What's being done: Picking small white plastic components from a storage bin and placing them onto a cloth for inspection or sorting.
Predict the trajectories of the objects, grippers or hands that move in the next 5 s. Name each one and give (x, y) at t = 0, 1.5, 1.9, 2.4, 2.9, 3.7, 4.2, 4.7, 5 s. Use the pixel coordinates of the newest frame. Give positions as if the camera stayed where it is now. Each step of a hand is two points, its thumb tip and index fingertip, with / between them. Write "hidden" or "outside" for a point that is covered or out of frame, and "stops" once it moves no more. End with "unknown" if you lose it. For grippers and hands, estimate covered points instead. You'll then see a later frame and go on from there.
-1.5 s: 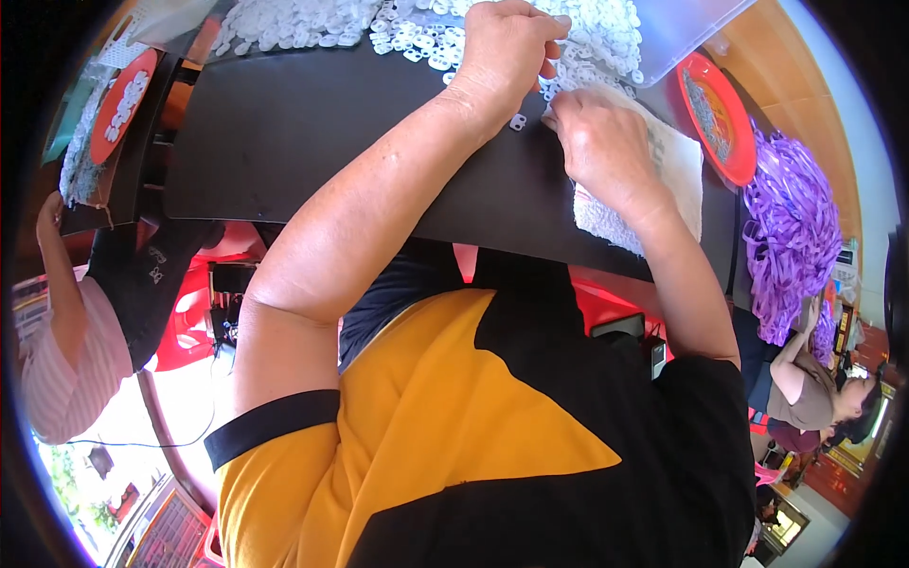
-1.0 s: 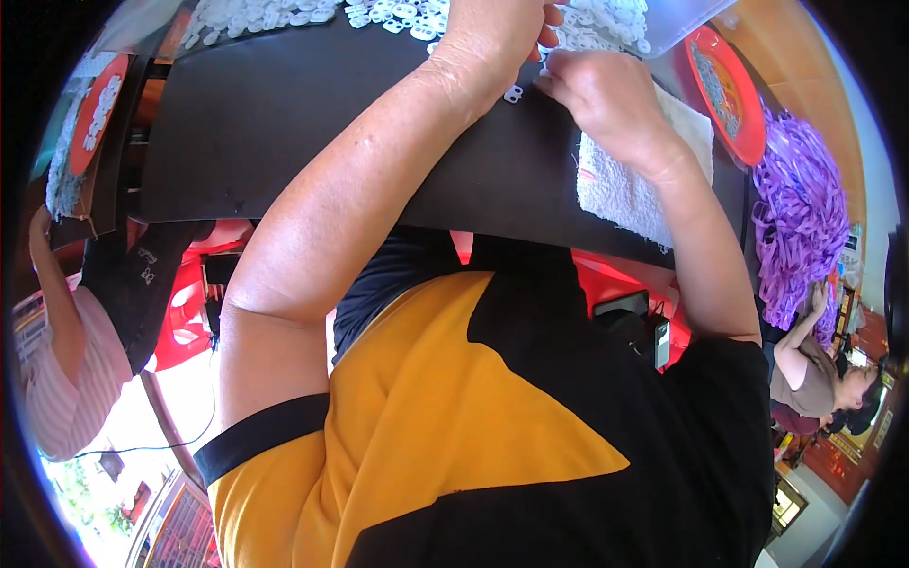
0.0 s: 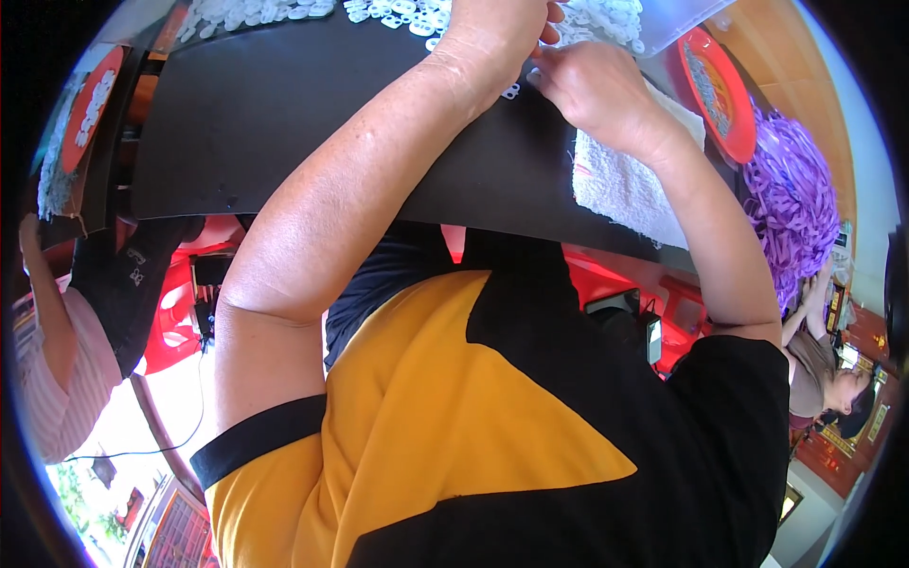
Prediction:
small white plastic component: (534, 75) (615, 54) (610, 48) hidden hidden hidden hidden hidden hidden
left hand: outside/(558, 6) (608, 73)/(610, 41) (614, 71)/(603, 42) unknown
right hand: (550, 76)/(556, 84) (637, 50)/(623, 69) (626, 45)/(609, 57) (608, 31)/(607, 39) (497, 260)/(483, 239) (665, 201)/(663, 195) (674, 131)/(669, 116) (661, 115)/(658, 107) (657, 111)/(660, 106)

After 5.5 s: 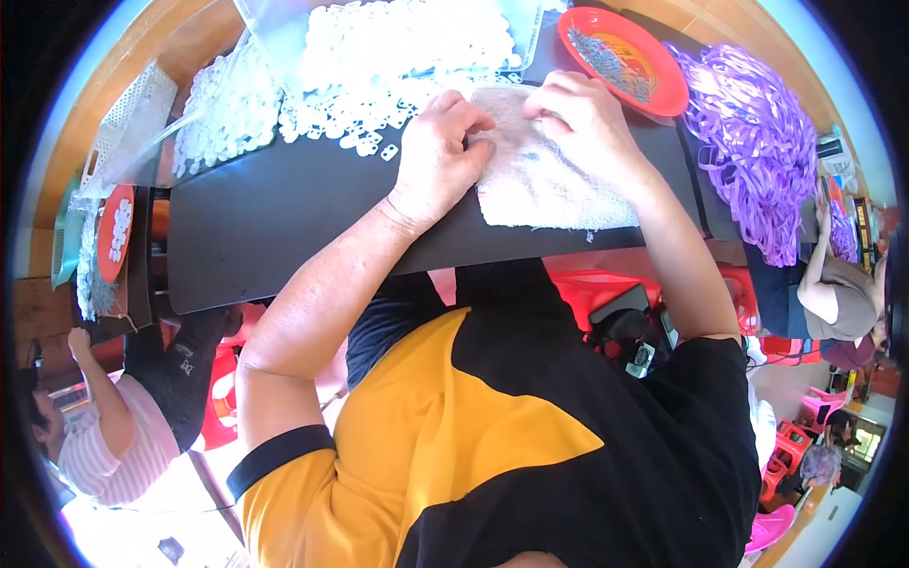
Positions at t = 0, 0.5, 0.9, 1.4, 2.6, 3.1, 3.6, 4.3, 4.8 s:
left hand: (480, 143)/(485, 128) (483, 131)/(483, 119) (497, 117)/(497, 127) (456, 86)/(470, 95) (407, 157)/(404, 144) (430, 150)/(424, 144) (437, 86)/(438, 89) (435, 96)/(437, 97) (437, 95)/(437, 98)
right hand: (543, 115)/(539, 110) (529, 143)/(529, 133) (518, 118)/(521, 112) (489, 90)/(488, 83) (452, 93)/(448, 86) (451, 95)/(448, 87) (461, 86)/(460, 79) (453, 93)/(454, 93) (456, 94)/(457, 91)

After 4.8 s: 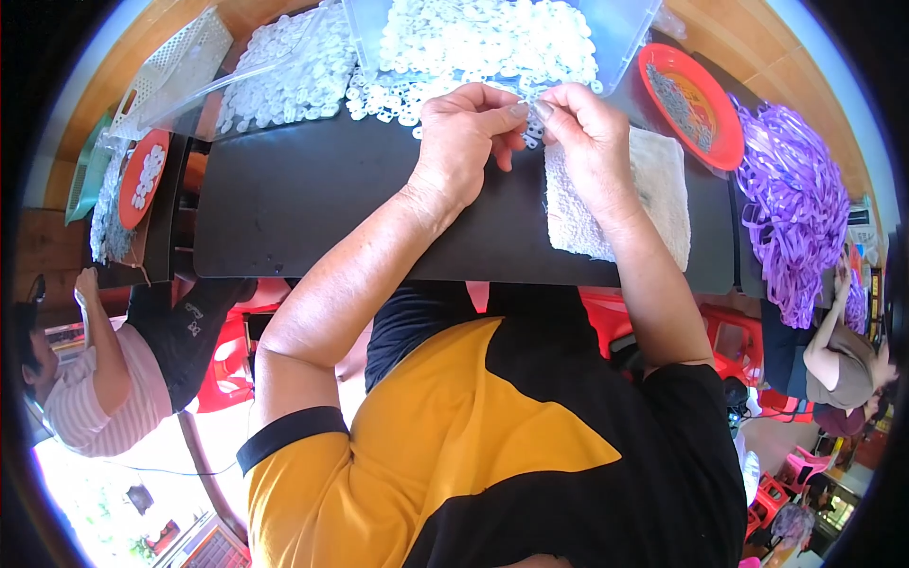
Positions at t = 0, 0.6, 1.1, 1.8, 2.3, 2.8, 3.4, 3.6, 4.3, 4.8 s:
left hand: (524, 106)/(522, 109) (523, 108)/(523, 108) (517, 115)/(516, 120) (522, 113)/(521, 116) (520, 113)/(520, 118) (552, 142)/(549, 142) (543, 133)/(540, 134) (533, 118)/(531, 121) (461, 67)/(469, 69) (470, 73)/(479, 77)
right hand: (542, 109)/(543, 106) (541, 111)/(540, 108) (529, 115)/(530, 116) (541, 110)/(541, 104) (536, 113)/(532, 113) (512, 56)/(504, 52) (497, 58)/(489, 54) (497, 54)/(491, 48) (473, 123)/(469, 116) (479, 131)/(486, 125)

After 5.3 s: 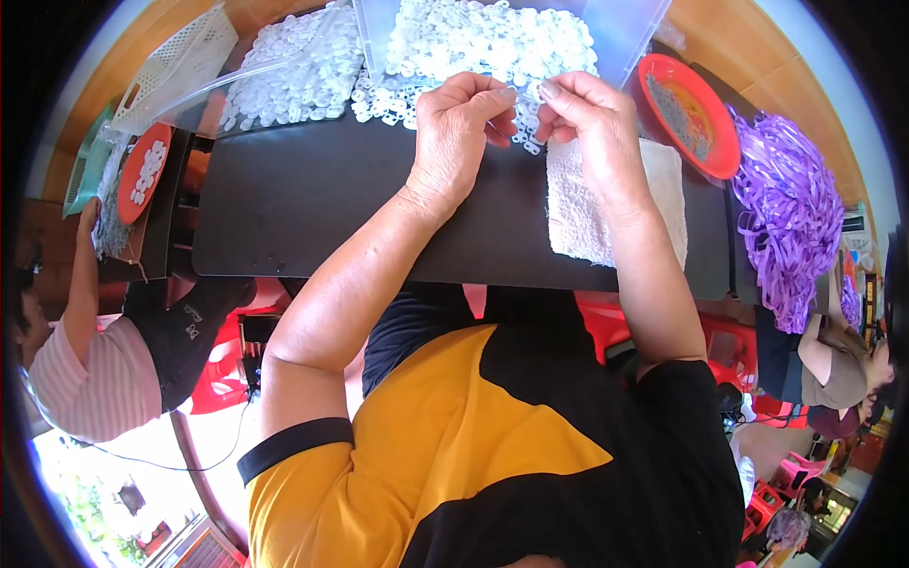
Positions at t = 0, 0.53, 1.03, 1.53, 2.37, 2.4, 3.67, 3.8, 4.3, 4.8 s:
small white plastic component: (516, 91) (524, 96) (530, 96) (526, 102) (523, 101) (519, 104) (489, 148) (489, 148) (517, 110) (535, 113)
left hand: (507, 90)/(512, 97) (512, 97)/(515, 104) (523, 97)/(524, 106) (520, 104)/(515, 113) (480, 76)/(490, 92) (474, 72)/(485, 88) (462, 79)/(469, 93) (461, 68)/(468, 83) (504, 102)/(513, 79) (544, 134)/(525, 106)
right hand: (546, 85)/(536, 92) (541, 89)/(533, 95) (542, 88)/(534, 94) (535, 95)/(528, 104) (526, 99)/(526, 113) (522, 103)/(525, 115) (512, 152)/(509, 153) (515, 145)/(514, 149) (527, 102)/(528, 125) (546, 99)/(542, 119)

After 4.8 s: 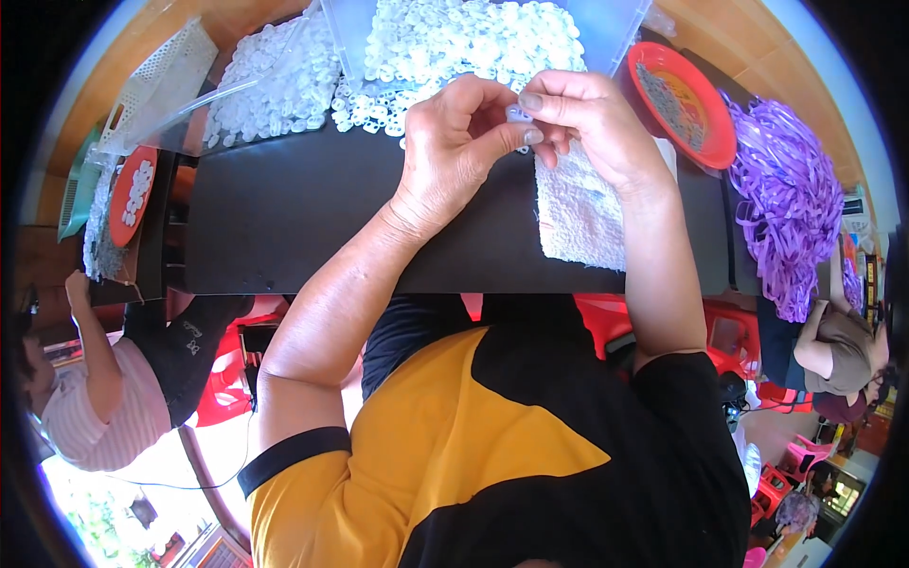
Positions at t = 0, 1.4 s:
left hand: (530, 135)/(508, 107) (557, 164)/(562, 156)
right hand: (530, 98)/(527, 119) (619, 149)/(619, 160)

